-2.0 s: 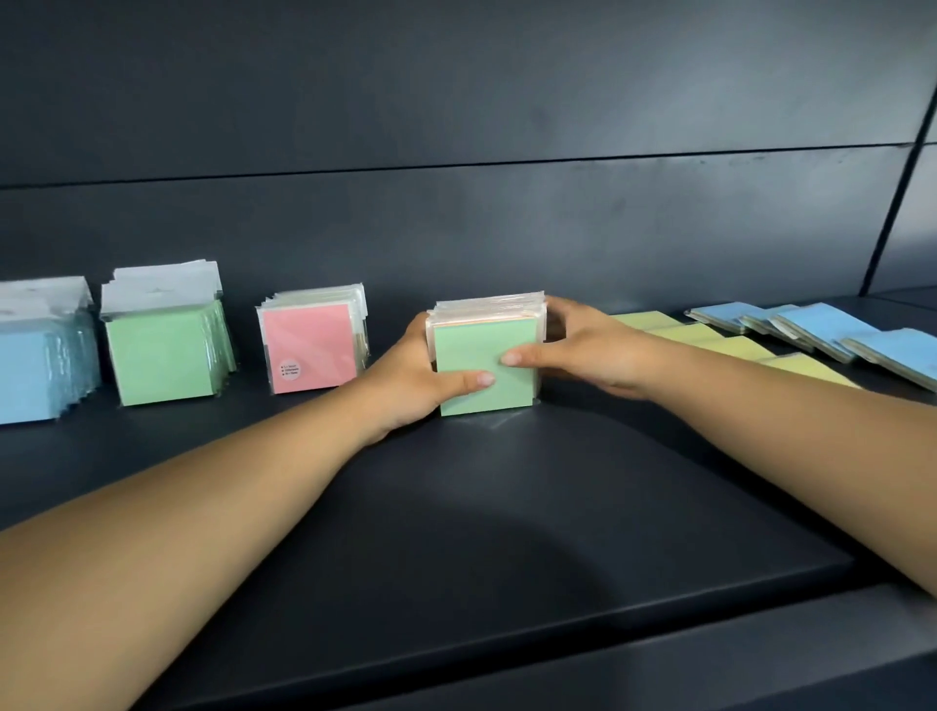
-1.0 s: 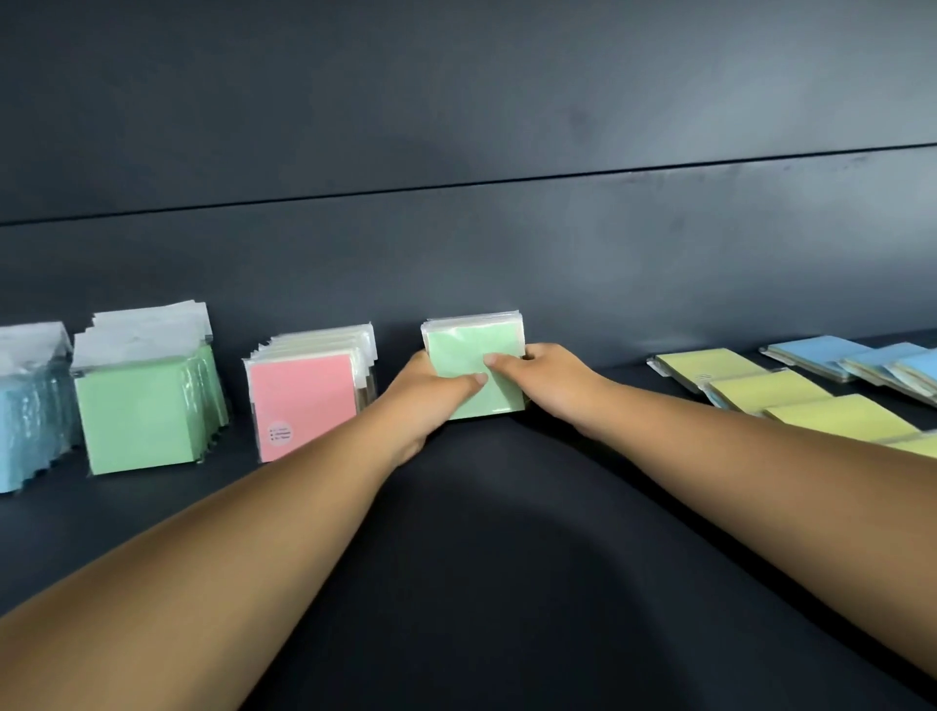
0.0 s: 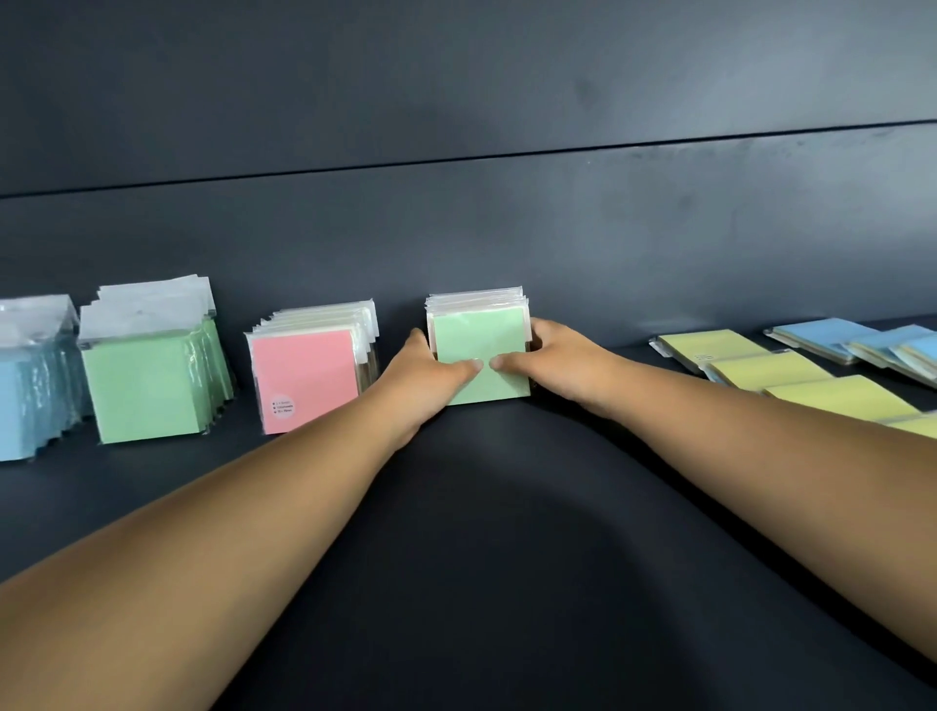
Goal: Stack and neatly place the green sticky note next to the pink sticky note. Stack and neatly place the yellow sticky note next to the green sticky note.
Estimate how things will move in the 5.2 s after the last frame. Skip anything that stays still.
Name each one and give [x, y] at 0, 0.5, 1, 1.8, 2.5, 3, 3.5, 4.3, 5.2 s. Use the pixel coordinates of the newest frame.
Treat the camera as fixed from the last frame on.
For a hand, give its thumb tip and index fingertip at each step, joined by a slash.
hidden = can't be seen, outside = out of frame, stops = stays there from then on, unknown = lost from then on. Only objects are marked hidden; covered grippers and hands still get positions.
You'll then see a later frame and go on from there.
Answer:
yellow sticky note pack: [712, 347] [712, 347] [712, 347] [692, 347] [696, 302] [687, 343] [635, 359] [667, 336] [711, 290]
yellow sticky note pack: [769, 371] [769, 371] [769, 371] [769, 371] [769, 371] [769, 371] [761, 381] [776, 338] [727, 356]
left hand: [492, 365]/[461, 344] [538, 366]/[535, 343] [670, 366]/[630, 378] [682, 360]/[643, 370] [653, 302]/[603, 295] [661, 301]/[669, 300] [635, 347]/[628, 331] [663, 294]/[677, 303] [702, 299]/[708, 283]
right hand: [487, 360]/[487, 337] [661, 285]/[665, 289] [819, 313]/[884, 348] [707, 345]/[713, 333] [707, 288]/[722, 280] [738, 302]/[721, 314] [728, 372]/[766, 370] [753, 296]/[759, 297] [727, 315]/[707, 304]

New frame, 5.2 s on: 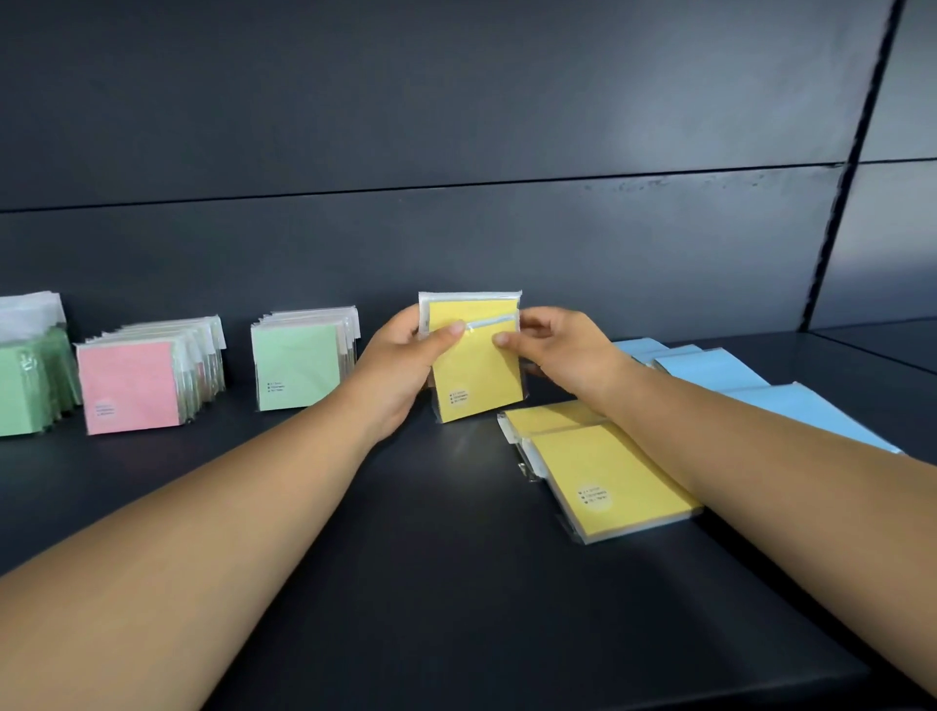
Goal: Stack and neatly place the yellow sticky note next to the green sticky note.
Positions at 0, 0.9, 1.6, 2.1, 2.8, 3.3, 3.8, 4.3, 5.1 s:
yellow sticky note pack: [477, 368] [467, 368] [461, 368] [446, 372] hidden hidden hidden hidden hidden
yellow sticky note pack: [550, 419] [552, 421] [538, 381] [502, 374] [498, 378] [498, 375] [477, 378] hidden hidden
yellow sticky note pack: [611, 478] [611, 478] [611, 478] [611, 478] [611, 478] [606, 487] [548, 391] [500, 383] [471, 345]
left hand: [461, 319]/[468, 306] [459, 352]/[462, 337] [460, 347]/[463, 338] [473, 337]/[474, 327] [494, 350]/[507, 335] [491, 347]/[506, 338] [480, 341]/[487, 339] [491, 378]/[498, 325] [456, 337]/[463, 331]
right hand: [490, 334]/[488, 324] [535, 417]/[569, 404] [542, 362]/[530, 342] [498, 343]/[517, 307] [503, 361]/[513, 376] [598, 472]/[589, 450] [564, 389]/[560, 363] [510, 380]/[513, 315] [490, 364]/[492, 358]

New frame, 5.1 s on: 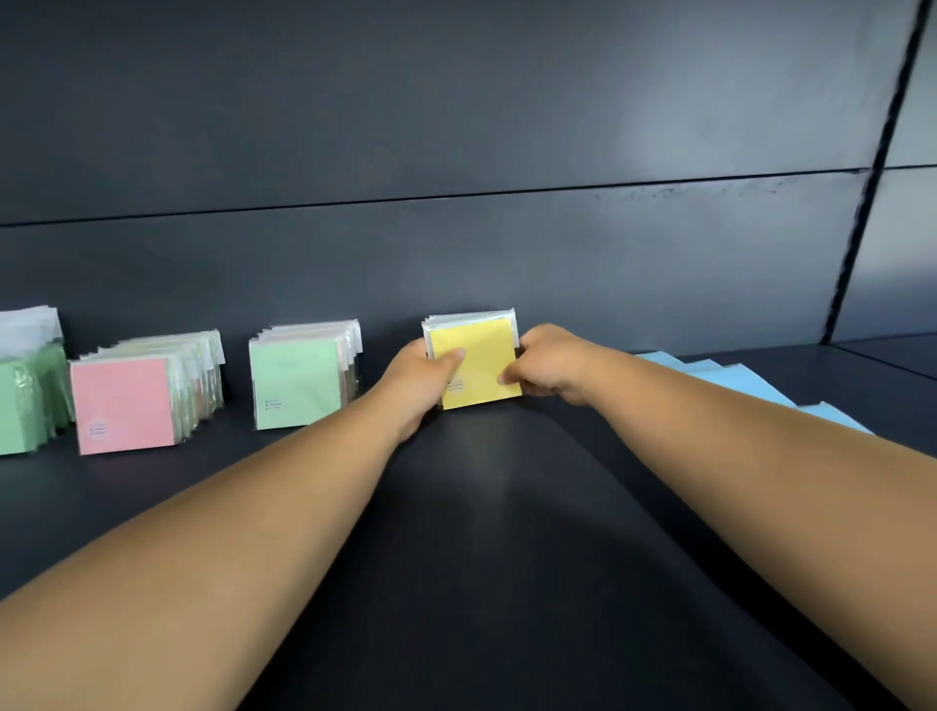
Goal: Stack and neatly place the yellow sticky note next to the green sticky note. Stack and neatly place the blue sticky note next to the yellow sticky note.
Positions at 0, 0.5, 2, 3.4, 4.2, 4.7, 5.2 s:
blue sticky note pack: [659, 359] [659, 359] [659, 359] [635, 344] [660, 314] hidden hidden
blue sticky note pack: [700, 368] [700, 368] [700, 368] [713, 370] [700, 355] [682, 354] [682, 356]
blue sticky note pack: [747, 384] [747, 384] [747, 384] [747, 384] [747, 384] [747, 384] [742, 420]
left hand: [461, 352]/[468, 345] [466, 345]/[462, 350] [611, 351]/[572, 380] [617, 334]/[616, 324] [664, 334]/[662, 319] [647, 335]/[644, 321] [647, 336]/[645, 321]
right hand: [496, 381]/[498, 373] [486, 355]/[490, 371] [656, 323]/[663, 350] [688, 364]/[696, 356] [690, 311]/[689, 281] [713, 385]/[731, 397] [714, 399]/[738, 401]

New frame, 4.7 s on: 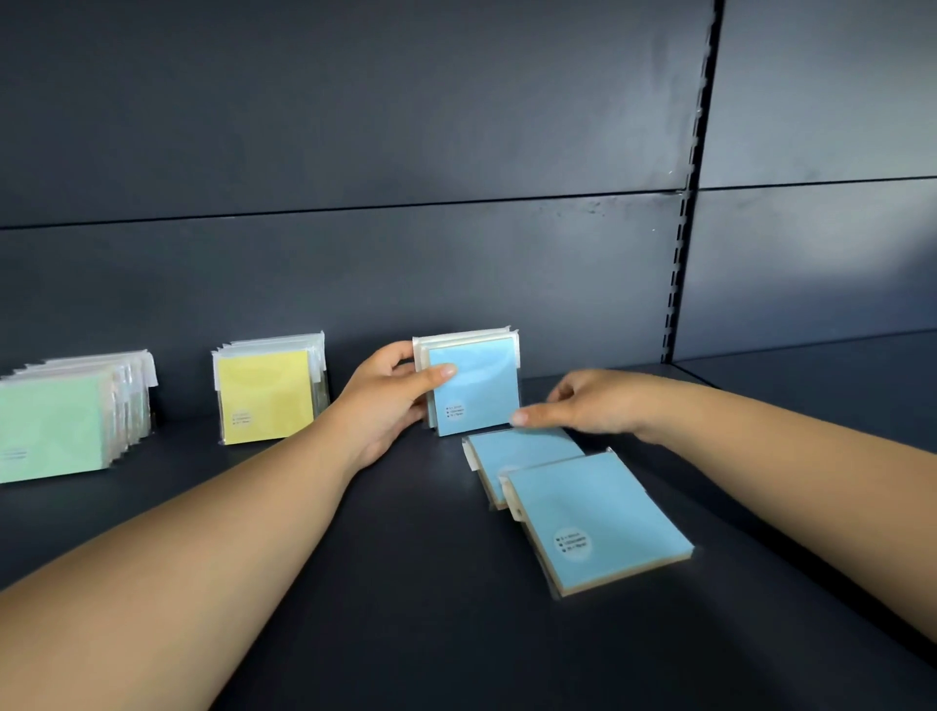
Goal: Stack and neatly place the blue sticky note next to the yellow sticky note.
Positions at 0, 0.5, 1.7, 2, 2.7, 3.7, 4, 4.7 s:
blue sticky note pack: [474, 384] [474, 386] [447, 392] hidden hidden hidden hidden hidden
blue sticky note pack: [523, 453] [522, 457] [501, 398] [478, 395] [477, 399] [434, 425] hidden hidden
blue sticky note pack: [597, 519] [597, 519] [597, 519] [597, 519] [570, 577] [497, 405] [490, 403] [449, 370]
left hand: [451, 363]/[448, 348] [451, 364]/[449, 348] [457, 359]/[456, 349] [470, 384]/[457, 352] [464, 379]/[455, 349] [463, 393]/[467, 361] [471, 403]/[470, 349] [429, 353]/[432, 334]
right hand: [503, 416]/[542, 425] [507, 432]/[554, 429] [494, 394]/[504, 354] [474, 386]/[493, 302] [575, 600]/[545, 535] [497, 389]/[500, 348] [484, 389]/[521, 305] [465, 385]/[456, 362]

